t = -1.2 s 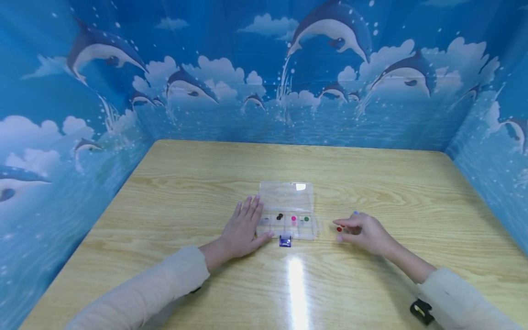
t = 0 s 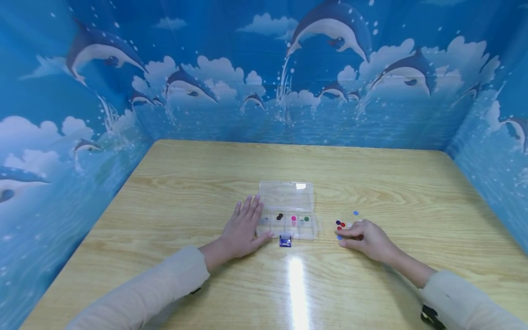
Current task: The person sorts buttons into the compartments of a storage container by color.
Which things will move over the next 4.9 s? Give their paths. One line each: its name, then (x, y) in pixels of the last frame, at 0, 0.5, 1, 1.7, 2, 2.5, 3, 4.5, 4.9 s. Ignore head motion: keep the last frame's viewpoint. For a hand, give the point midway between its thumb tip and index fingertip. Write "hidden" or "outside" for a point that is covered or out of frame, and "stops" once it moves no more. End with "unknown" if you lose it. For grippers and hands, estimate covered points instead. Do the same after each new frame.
light blue button: (339, 237) (339, 238) (340, 235) (340, 231) (338, 230) (333, 227) (327, 226) (308, 232) (308, 237)
right hand: (338, 239) (339, 240) (341, 241) (340, 231) (337, 228) (331, 226) (325, 225) (308, 230) (307, 232)

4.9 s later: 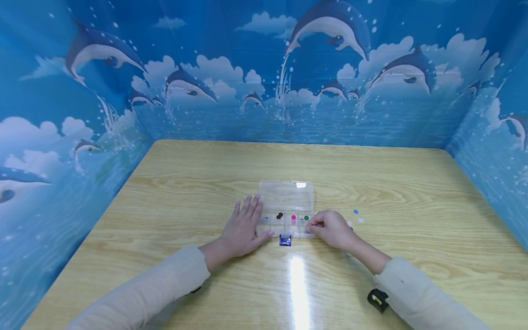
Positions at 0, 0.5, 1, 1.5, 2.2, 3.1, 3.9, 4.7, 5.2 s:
right hand: (307, 230) (316, 220) (324, 219) (332, 217) (343, 215) (353, 212) stops

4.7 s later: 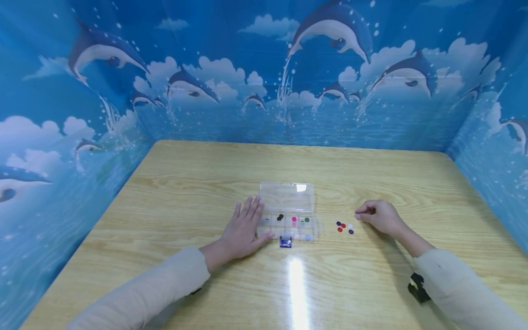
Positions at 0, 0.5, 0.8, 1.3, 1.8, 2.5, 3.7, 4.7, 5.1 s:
light blue button: (357, 215) (357, 216) (358, 217) (355, 217) (350, 218) (343, 221) (321, 224) (308, 229) (305, 232)
right hand: (357, 215) (358, 216) (358, 215) (354, 214) (348, 216) (344, 219) (320, 222) (307, 230) (304, 232)

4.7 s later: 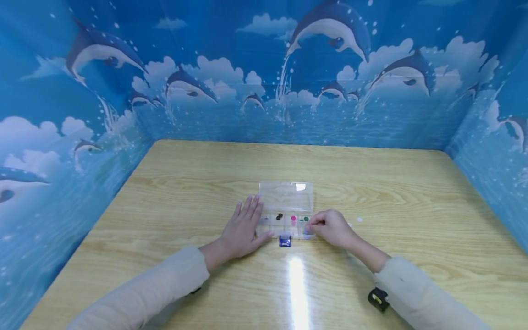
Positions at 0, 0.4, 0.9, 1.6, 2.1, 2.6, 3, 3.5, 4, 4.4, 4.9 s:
right hand: (306, 229) (304, 231) (314, 223) (328, 226) (336, 228) (339, 225) stops

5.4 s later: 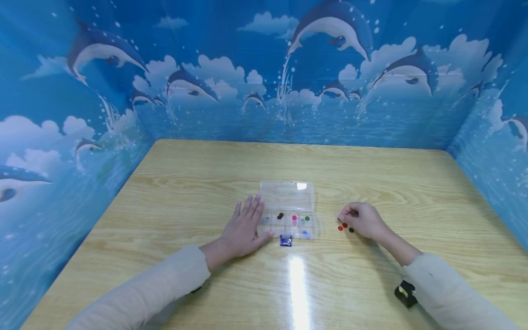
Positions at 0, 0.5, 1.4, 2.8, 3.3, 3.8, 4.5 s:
dark navy button: (338, 220) (335, 218) (327, 218) (302, 223) (295, 228) stops
right hand: (340, 219) (337, 218) (329, 217) (303, 223) (296, 227) (293, 229) (296, 224)

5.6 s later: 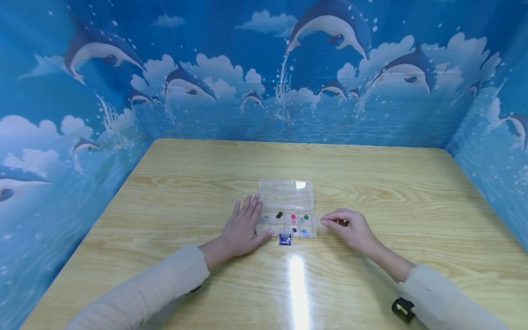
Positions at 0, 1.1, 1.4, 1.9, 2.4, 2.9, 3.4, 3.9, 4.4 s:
right hand: (322, 223) (350, 230) stops

